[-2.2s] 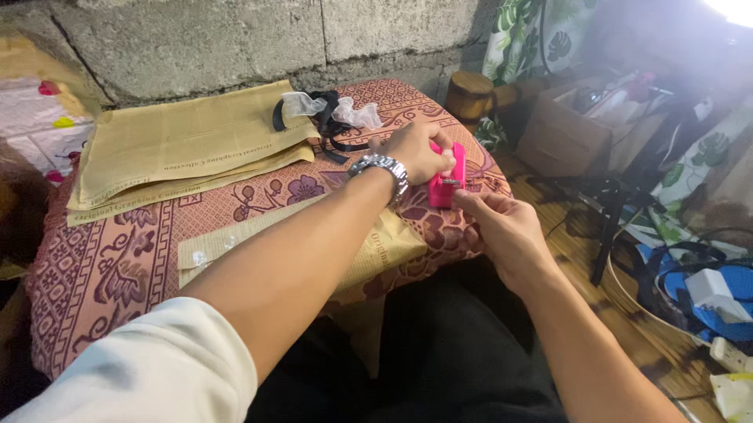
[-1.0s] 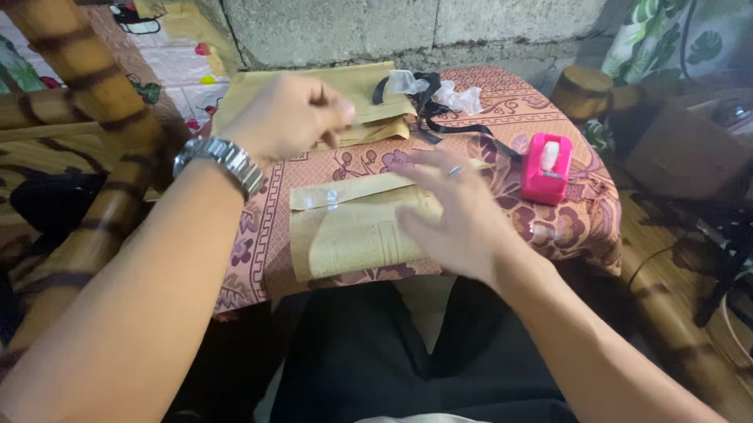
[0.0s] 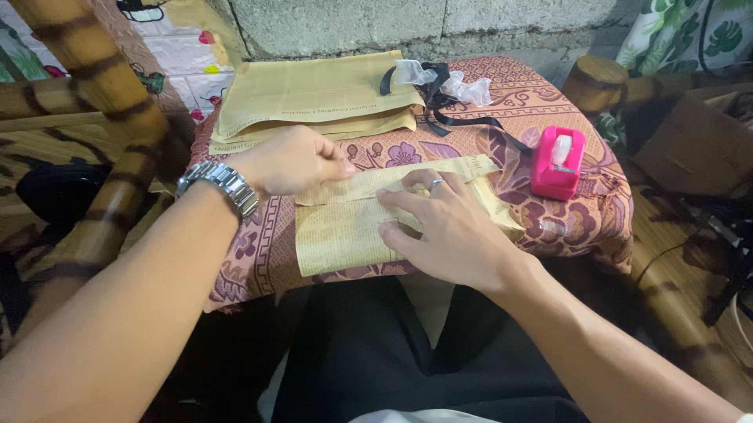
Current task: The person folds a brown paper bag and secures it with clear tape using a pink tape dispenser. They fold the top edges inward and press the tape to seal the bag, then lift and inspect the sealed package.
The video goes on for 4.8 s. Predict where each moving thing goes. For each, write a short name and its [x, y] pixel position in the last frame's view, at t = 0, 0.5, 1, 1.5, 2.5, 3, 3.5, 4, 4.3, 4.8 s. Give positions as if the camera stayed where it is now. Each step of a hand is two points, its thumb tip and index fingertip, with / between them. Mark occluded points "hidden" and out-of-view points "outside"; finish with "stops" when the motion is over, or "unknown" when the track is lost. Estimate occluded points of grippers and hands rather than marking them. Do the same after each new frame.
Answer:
folded brown paper package: [382, 217] [380, 216] [378, 220] [377, 220] [376, 220] [464, 224] stops
pink tape dispenser: [558, 163] [558, 163] [558, 163] [558, 163] [558, 163] [558, 163] [558, 163] [576, 161] stops
piece of clear tape: [356, 176] [358, 187] [355, 194] [354, 195] [348, 188] stops
left hand: [352, 174]/[343, 185] [358, 181]/[348, 192] [357, 187]/[351, 192] [362, 189]/[349, 182] [347, 177]/[332, 158] [359, 148]/[348, 136] [505, 142]/[513, 132] [541, 152]/[577, 138] [569, 140]/[576, 141] [573, 142]/[565, 149]
right hand: [386, 232]/[383, 198] [382, 231]/[382, 191] [383, 232]/[359, 199] [379, 234]/[358, 204] [378, 235]/[360, 205] [520, 176]/[511, 153] [576, 159]/[582, 181] [573, 158]/[580, 172] [577, 149]/[580, 161] [592, 155]/[586, 163]

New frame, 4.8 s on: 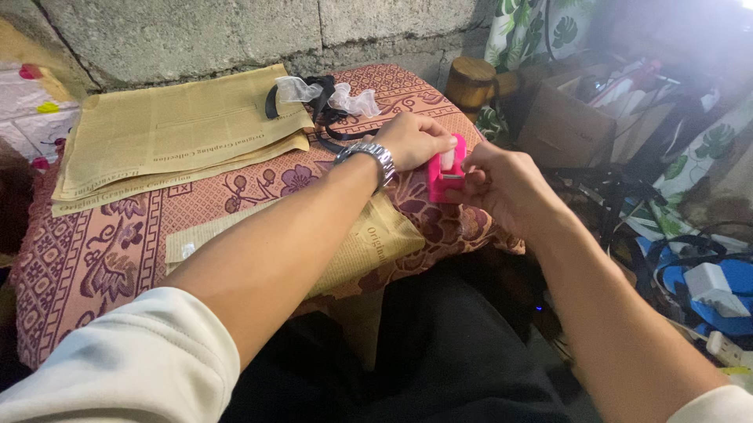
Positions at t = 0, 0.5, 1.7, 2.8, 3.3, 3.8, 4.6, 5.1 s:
left hand: [452, 142]/[448, 149] [456, 144]/[445, 146] [456, 143]/[447, 144] [456, 137]/[449, 143] [448, 127]/[453, 123] [432, 155]/[451, 145] [446, 166]/[447, 143] [450, 160]/[444, 158]
right hand: [466, 155]/[463, 162] [458, 181]/[456, 196] [456, 185]/[450, 205] [460, 191]/[458, 204] [493, 172]/[486, 177] [466, 158]/[485, 128] [488, 157]/[512, 112] [482, 158]/[501, 114]

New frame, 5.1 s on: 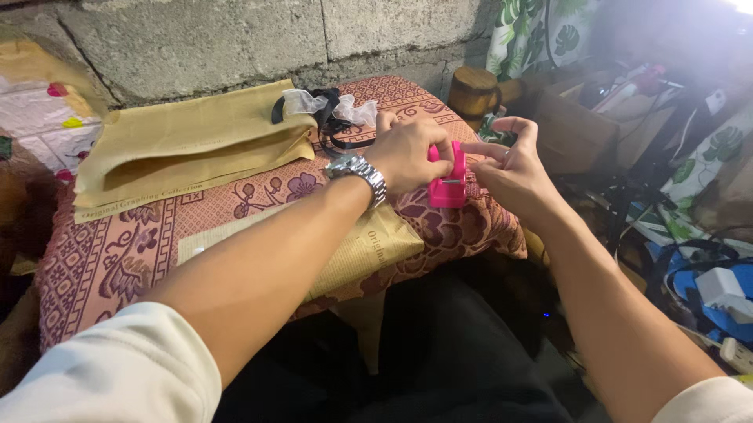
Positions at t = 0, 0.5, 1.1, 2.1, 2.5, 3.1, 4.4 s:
folded brown paper package: [341, 255] [341, 255] [341, 255] [341, 255] [257, 272] [269, 268] [311, 263]
piece of clear tape: hidden hidden hidden [266, 214] [245, 210] [271, 224] [350, 205]
left hand: [449, 170]/[443, 168] [450, 182]/[445, 176] [431, 212]/[439, 211] [256, 213]/[259, 214] [238, 200]/[241, 204] [267, 224]/[262, 229] [351, 198]/[344, 208]
right hand: [481, 168]/[499, 125] [466, 176]/[489, 143] [484, 157]/[505, 128] [319, 257]/[301, 242] [301, 269]/[280, 221] [299, 270]/[288, 235] [375, 236]/[363, 217]

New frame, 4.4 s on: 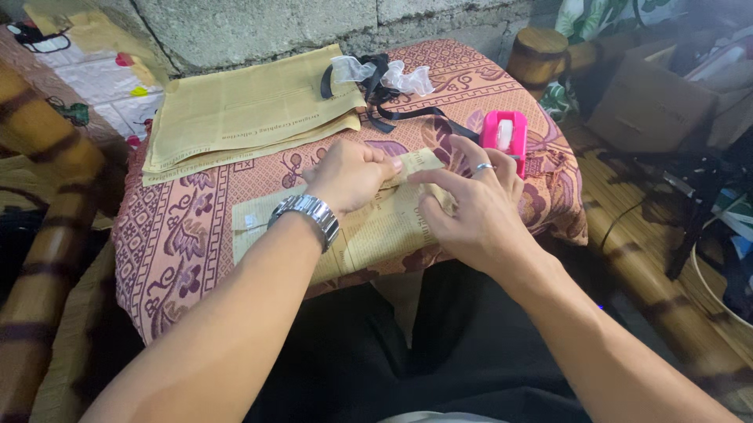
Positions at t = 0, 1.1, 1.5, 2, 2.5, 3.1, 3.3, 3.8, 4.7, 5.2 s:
folded brown paper package: [359, 229] [374, 236] [361, 217] [363, 218] [361, 219] [357, 233] [368, 226] [399, 231] stops
pink tape dispenser: [505, 140] [505, 140] [505, 140] [505, 140] [505, 140] [505, 140] [505, 140] [505, 140] [509, 155] [510, 156]
left hand: [401, 165]/[393, 175] [406, 174]/[388, 152] [404, 167]/[355, 118] [399, 170]/[358, 124] [408, 157]/[357, 126] [400, 165]/[369, 114] [407, 153]/[374, 109] [448, 121]/[453, 117] [521, 133]/[509, 136] [519, 139]/[500, 135]
right hand: [426, 206]/[414, 185] [427, 204]/[411, 181] [425, 208]/[415, 187] [423, 203]/[405, 183] [419, 213]/[408, 186] [416, 205]/[415, 192] [489, 149]/[483, 135] [508, 162]/[503, 177] [536, 172]/[530, 182] [528, 181]/[517, 190]

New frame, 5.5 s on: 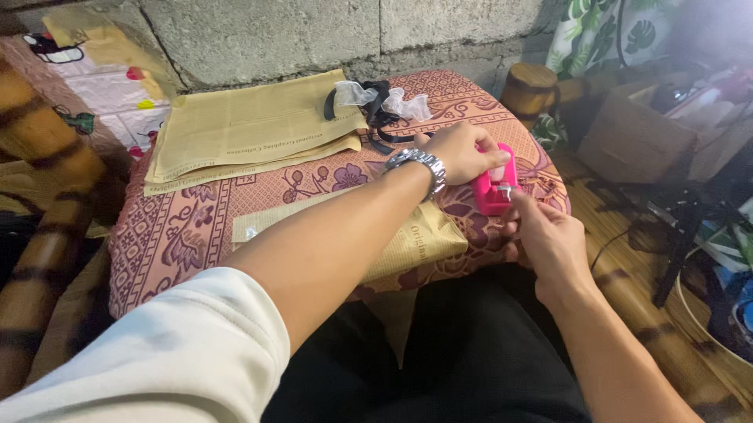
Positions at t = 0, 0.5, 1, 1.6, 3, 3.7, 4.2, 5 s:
folded brown paper package: [394, 244] [394, 244] [394, 244] [394, 244] [394, 244] [394, 244] [327, 256] [331, 250]
piece of clear tape: [507, 192] [510, 199] [512, 197] [511, 196] [507, 185] [371, 164] [334, 184] [334, 193]
left hand: [510, 159]/[495, 159] [508, 165]/[496, 163] [508, 163]/[496, 161] [511, 163]/[497, 169] [502, 117]/[490, 125] [362, 145]/[356, 154] [323, 170]/[328, 184] [335, 189]/[325, 202]
right hand: [514, 195]/[507, 216] [513, 201]/[508, 217] [522, 202]/[509, 211] [510, 198]/[505, 215] [522, 196]/[514, 209] [385, 179]/[374, 199] [355, 252]/[351, 206] [351, 253]/[357, 207]

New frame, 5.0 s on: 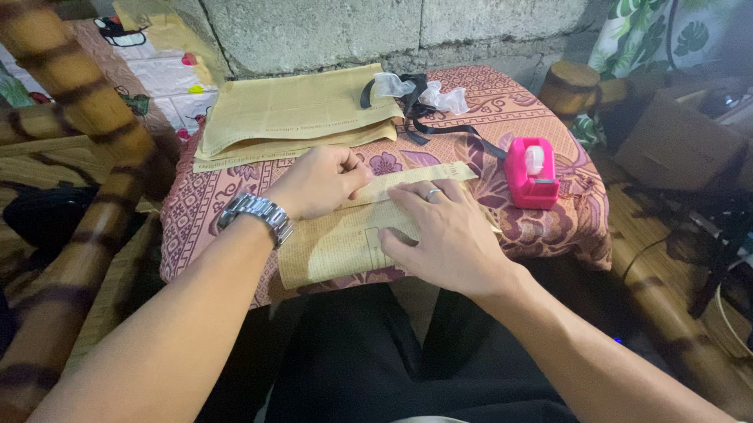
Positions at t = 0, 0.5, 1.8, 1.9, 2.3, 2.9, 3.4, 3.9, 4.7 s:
piece of clear tape: [371, 177] [372, 179] [379, 179] [379, 188] [387, 189] [386, 195] stops
left hand: [372, 174]/[361, 186] [370, 176]/[357, 192] [373, 177]/[363, 181] [377, 186]/[367, 181] [385, 202]/[377, 193] [387, 203]/[372, 190] [381, 204]/[364, 194] [375, 197]/[361, 192] [376, 192]/[352, 185]
right hand: [386, 235]/[394, 191] [384, 237]/[395, 179] [384, 238]/[399, 187] [384, 238]/[399, 186] [388, 242]/[395, 193] [386, 240]/[396, 186] [387, 238]/[394, 196] [386, 237]/[393, 197] [384, 241]/[384, 205]

